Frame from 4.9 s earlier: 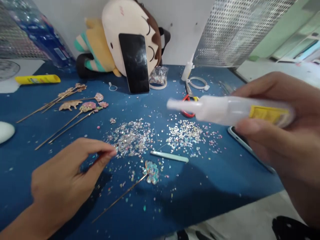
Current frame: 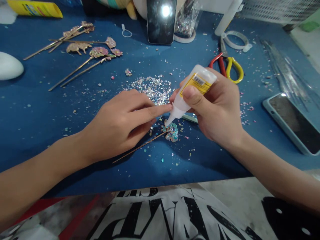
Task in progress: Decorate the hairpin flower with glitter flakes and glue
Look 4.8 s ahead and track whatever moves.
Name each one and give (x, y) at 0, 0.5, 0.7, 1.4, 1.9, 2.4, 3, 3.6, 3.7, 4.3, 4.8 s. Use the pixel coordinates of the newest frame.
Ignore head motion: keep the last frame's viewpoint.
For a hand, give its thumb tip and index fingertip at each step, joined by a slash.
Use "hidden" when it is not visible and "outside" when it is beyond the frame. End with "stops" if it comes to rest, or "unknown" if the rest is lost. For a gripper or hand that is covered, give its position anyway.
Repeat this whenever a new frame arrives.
white glue bottle with yellow label: (193, 91) (189, 95) (191, 96) (207, 88) (197, 91) (195, 92) (195, 92) (195, 92) (194, 92) (192, 94) (190, 98)
left hand: (153, 118)/(171, 110) (152, 119)/(170, 113) (152, 119)/(168, 114) (150, 112)/(161, 111) (152, 116)/(164, 113) (153, 119)/(164, 118) (152, 121)/(165, 118) (153, 120)/(165, 117) stops
right hand: (183, 89)/(184, 87) (182, 89)/(182, 92) (184, 88)/(180, 92) (207, 70)/(194, 85) (191, 82)/(190, 90) (188, 83)/(187, 91) (188, 83)/(187, 94) (188, 83)/(187, 92) (188, 84)/(187, 93) (184, 87)/(184, 92) (182, 92)/(182, 96)

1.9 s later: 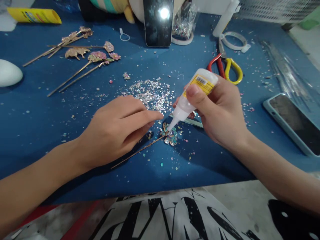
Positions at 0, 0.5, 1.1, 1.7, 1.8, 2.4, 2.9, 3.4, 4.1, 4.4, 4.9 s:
white glue bottle with yellow label: (194, 95) (193, 96) (193, 95) (193, 96) (192, 96) (190, 98) (188, 101) (188, 105) (194, 99) stops
right hand: (188, 86)/(188, 94) (185, 87)/(184, 94) (185, 87)/(184, 97) (186, 87)/(185, 96) (185, 88)/(185, 96) (181, 91)/(181, 96) (179, 96)/(180, 100) (179, 99)/(181, 103) (186, 91)/(187, 96) (186, 91)/(187, 97) (185, 95)/(185, 99)

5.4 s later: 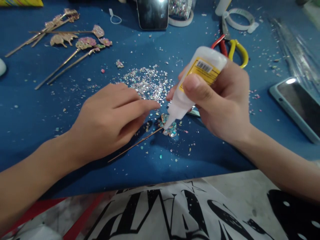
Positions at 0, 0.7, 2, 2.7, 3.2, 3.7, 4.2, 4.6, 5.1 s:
white glue bottle with yellow label: (195, 83) (248, 4) (189, 17) stops
left hand: (144, 111)/(158, 105) (136, 91)/(134, 96) (134, 92)/(131, 106) (135, 97)/(132, 106) (136, 99)/(134, 108) stops
right hand: (184, 77)/(184, 81) outside (204, 62)/(200, 68) (174, 104)/(168, 112) (170, 107)/(162, 117) (167, 107)/(161, 116) (164, 105)/(162, 111) stops

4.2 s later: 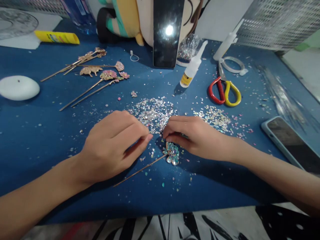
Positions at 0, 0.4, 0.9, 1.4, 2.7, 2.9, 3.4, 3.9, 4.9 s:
left hand: (148, 134)/(144, 142) (148, 134)/(144, 141) (147, 134)/(143, 141) (147, 133)/(144, 142) (145, 130)/(150, 136) (145, 131)/(150, 136) (146, 133)/(150, 136) (148, 133)/(150, 137) (148, 133)/(149, 139)
right hand: (169, 137)/(166, 141) (169, 137)/(166, 141) (169, 137)/(166, 141) (198, 109)/(196, 112) (207, 97)/(203, 100) (207, 98)/(203, 101) (210, 93)/(208, 96) (186, 132)/(181, 138) (176, 144)/(170, 150)

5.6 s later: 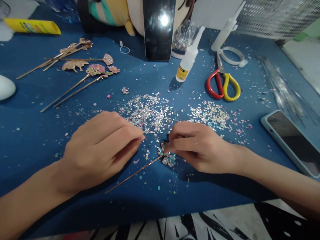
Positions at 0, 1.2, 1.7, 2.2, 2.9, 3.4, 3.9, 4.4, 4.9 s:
left hand: (140, 135)/(141, 139) (140, 135)/(141, 139) (137, 136)/(142, 138) (143, 153)/(149, 157) (149, 162)/(147, 167) (150, 163)/(146, 169) (150, 163)/(147, 167) (150, 163)/(150, 163) (156, 161)/(160, 163)
right hand: (177, 144)/(165, 153) (183, 139)/(173, 149) (198, 126)/(187, 135) (180, 149)/(166, 156) (181, 145)/(167, 153) (181, 145)/(167, 151) (183, 139)/(174, 149) (176, 144)/(177, 145) (162, 168)/(166, 172)

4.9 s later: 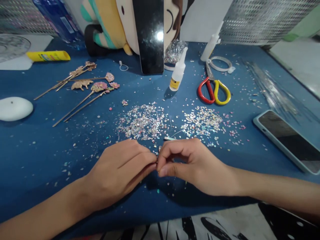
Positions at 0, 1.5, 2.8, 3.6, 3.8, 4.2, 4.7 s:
left hand: (152, 163)/(156, 166) (156, 152)/(155, 159) (152, 168)/(148, 176) (153, 169)/(149, 176) (154, 172)/(158, 171) (159, 169)/(160, 165) (159, 170)/(163, 163)
right hand: (157, 169)/(160, 172) (162, 151)/(156, 156) (166, 153)/(168, 157) (170, 152)/(169, 156) (168, 153)/(166, 157) stops

